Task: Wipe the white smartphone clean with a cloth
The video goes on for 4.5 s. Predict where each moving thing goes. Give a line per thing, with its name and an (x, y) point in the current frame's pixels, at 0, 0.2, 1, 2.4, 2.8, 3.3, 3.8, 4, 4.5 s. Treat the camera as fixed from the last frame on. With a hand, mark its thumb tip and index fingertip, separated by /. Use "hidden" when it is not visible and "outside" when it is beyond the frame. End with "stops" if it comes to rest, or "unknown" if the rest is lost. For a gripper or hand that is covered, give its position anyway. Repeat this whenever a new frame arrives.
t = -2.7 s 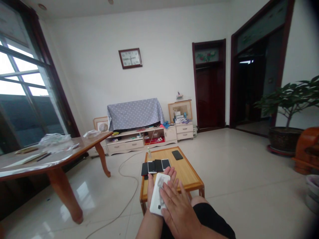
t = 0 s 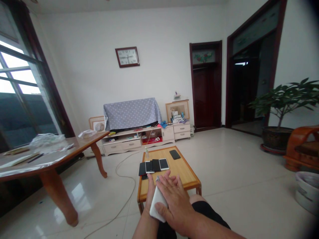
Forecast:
white smartphone: hidden (157, 196) (155, 194) (160, 196) (160, 196) (153, 192) (154, 191) (158, 190) (158, 189)
small grey wiping cloth: (159, 180) (151, 201) (154, 198) (157, 187) (154, 187) (156, 196) (155, 202) (153, 199) (156, 196)
right hand: (156, 208)/(156, 184) outside/(150, 202) outside/(152, 203) (158, 220)/(155, 192) (155, 218)/(152, 192) (167, 211)/(156, 202) (162, 206)/(157, 207) (159, 203)/(157, 205) (163, 200)/(162, 200)

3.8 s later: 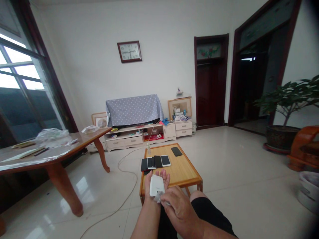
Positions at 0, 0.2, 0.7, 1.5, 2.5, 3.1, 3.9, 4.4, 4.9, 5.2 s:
white smartphone: (157, 187) (160, 186) (161, 185) (161, 185) (162, 187) (161, 187) (166, 183) (164, 183) (167, 192) (164, 191)
small grey wiping cloth: (159, 197) (156, 194) (160, 192) (161, 193) (162, 194) (162, 198) (173, 188) (171, 192) (163, 191) (166, 193)
right hand: (166, 201)/(160, 202) (163, 199)/(160, 200) (166, 195)/(165, 196) (168, 197)/(167, 197) (170, 198)/(169, 198) (170, 201)/(168, 201) (171, 192)/(171, 190) (168, 198)/(167, 194) (169, 196)/(167, 199) (174, 195)/(169, 197)

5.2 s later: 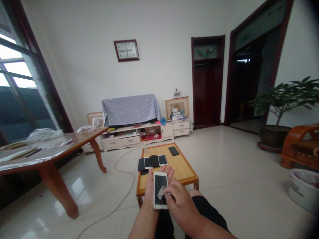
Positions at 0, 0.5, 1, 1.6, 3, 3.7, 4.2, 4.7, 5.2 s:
white smartphone: (160, 191) (161, 193) (165, 197) (160, 192) (155, 191) (159, 192) (160, 193) (159, 193) (157, 191)
small grey wiping cloth: (161, 193) (161, 194) (166, 188) (157, 194) (152, 190) (157, 177) (157, 178) (157, 178) (156, 175)
left hand: (154, 169)/(165, 166) (153, 171)/(166, 167) (156, 171)/(171, 171) (151, 171)/(165, 168) (143, 171)/(158, 164) (149, 172)/(162, 165) (150, 172)/(164, 166) (148, 171)/(162, 164) (151, 170)/(161, 163)
right hand: (170, 195)/(165, 197) (168, 201)/(163, 202) (171, 193)/(166, 195) (157, 223)/(156, 198) (154, 216)/(149, 195) (152, 213)/(153, 184) (152, 209)/(152, 182) (153, 210)/(154, 182) (152, 205)/(154, 179)

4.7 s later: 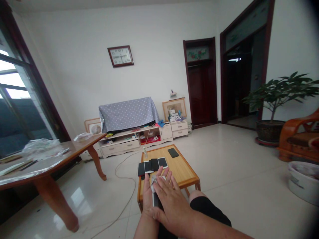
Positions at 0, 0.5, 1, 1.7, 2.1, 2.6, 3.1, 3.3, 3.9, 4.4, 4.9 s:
white smartphone: (159, 197) (157, 195) (156, 193) (151, 190) (149, 190) (152, 192) (154, 194) (155, 195) (155, 196) (158, 196) (158, 198)
small grey wiping cloth: (156, 182) (155, 180) (156, 180) (150, 195) (153, 192) (147, 201) (154, 189) (148, 196) (151, 189) (152, 179) (151, 181)
left hand: (147, 175)/(161, 167) (149, 174)/(160, 166) (148, 173)/(158, 165) (142, 173)/(147, 168) (141, 175)/(146, 169) (141, 175)/(149, 169) (137, 177)/(152, 167) (138, 177)/(154, 167) (139, 176)/(155, 168) (142, 175)/(159, 171) (141, 177)/(159, 171)
right hand: (153, 216)/(153, 187) (151, 211)/(153, 183) (153, 205)/(155, 180) (151, 237)/(150, 200) (150, 235)/(150, 199) outside/(148, 202) (151, 231)/(151, 196) (149, 236)/(149, 197) (150, 233)/(150, 195) (145, 211)/(149, 185) (146, 210)/(149, 185)

